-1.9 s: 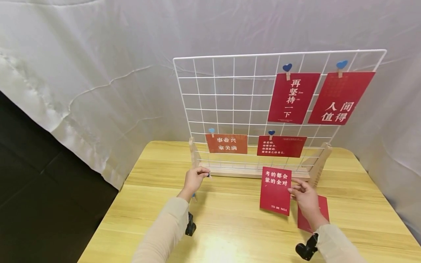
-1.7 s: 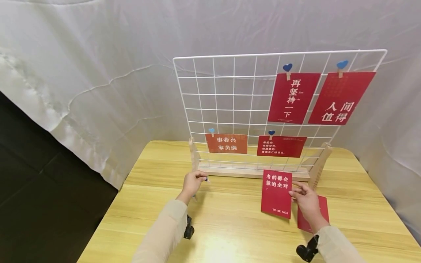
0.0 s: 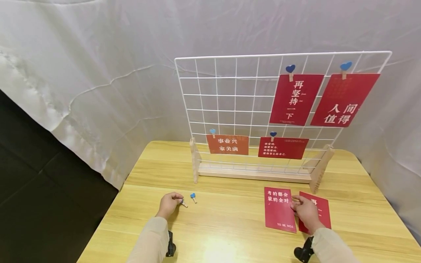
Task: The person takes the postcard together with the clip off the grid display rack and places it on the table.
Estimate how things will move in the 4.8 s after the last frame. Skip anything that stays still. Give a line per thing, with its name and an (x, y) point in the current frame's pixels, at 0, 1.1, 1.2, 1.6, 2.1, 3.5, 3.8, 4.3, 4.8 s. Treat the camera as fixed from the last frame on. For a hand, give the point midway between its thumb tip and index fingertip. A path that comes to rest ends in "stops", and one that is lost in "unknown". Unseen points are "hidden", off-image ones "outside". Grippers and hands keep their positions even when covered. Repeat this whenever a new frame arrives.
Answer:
left hand: (184, 199) (183, 197) (183, 196) (187, 187) (198, 171) (247, 121) (257, 108) (273, 88) (288, 75)
right hand: (293, 200) (295, 202) (295, 202) (295, 195) (295, 181) (306, 140) (311, 130) (314, 116) (316, 109)

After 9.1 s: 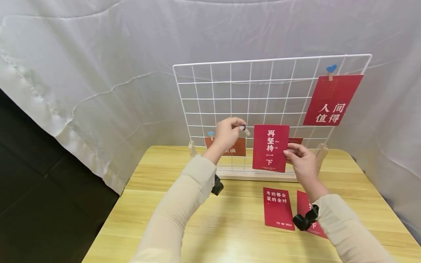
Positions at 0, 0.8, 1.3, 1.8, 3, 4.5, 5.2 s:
red postcard reading 再坚持一下: (270, 148) (260, 167) (256, 180) (252, 188) (248, 199) (247, 205) (249, 206)
dark blue heart clip: (245, 129) (222, 158) (213, 174) (200, 187) (180, 211) (179, 214) (178, 215)
left hand: (245, 126) (225, 156) (214, 171) (202, 185) (181, 209) (179, 210) (183, 194)
right hand: (288, 149) (277, 168) (271, 179) (265, 186) (261, 197) (262, 202) (264, 195)

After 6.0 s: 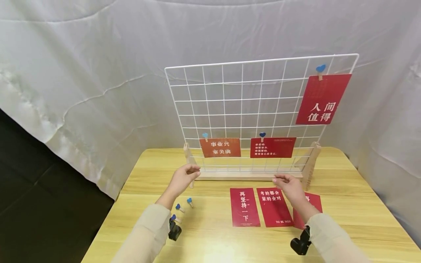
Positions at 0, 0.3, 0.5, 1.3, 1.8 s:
left hand: (202, 170) (214, 161) (222, 153) (259, 123) (281, 105)
right hand: (274, 177) (283, 170) (291, 165) (321, 138) (333, 124)

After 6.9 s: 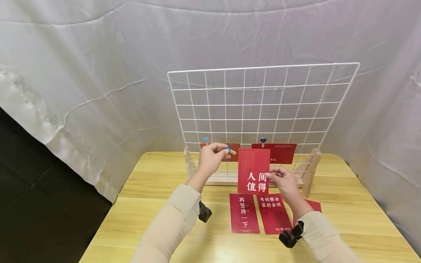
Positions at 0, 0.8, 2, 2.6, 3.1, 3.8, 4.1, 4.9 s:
red postcard reading 人间值得: (254, 172) (232, 189) (216, 205) (215, 208) stops
bright blue heart clip: (230, 150) (195, 182) (189, 226) stops
left hand: (230, 148) (197, 181) (190, 227) (188, 228) (188, 225) (188, 212) (190, 199) (198, 168)
right hand: (269, 172) (245, 187) (227, 202) (226, 205) (226, 205) (230, 201) (236, 191) (244, 170)

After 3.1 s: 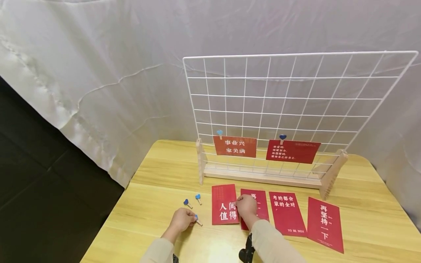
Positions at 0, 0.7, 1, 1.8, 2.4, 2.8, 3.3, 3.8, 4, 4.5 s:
left hand: (198, 218) (198, 205) (200, 193) (210, 162) (216, 141) (220, 133) stops
right hand: (237, 202) (242, 198) (249, 188) (259, 167) (258, 156) (259, 151) (256, 149) stops

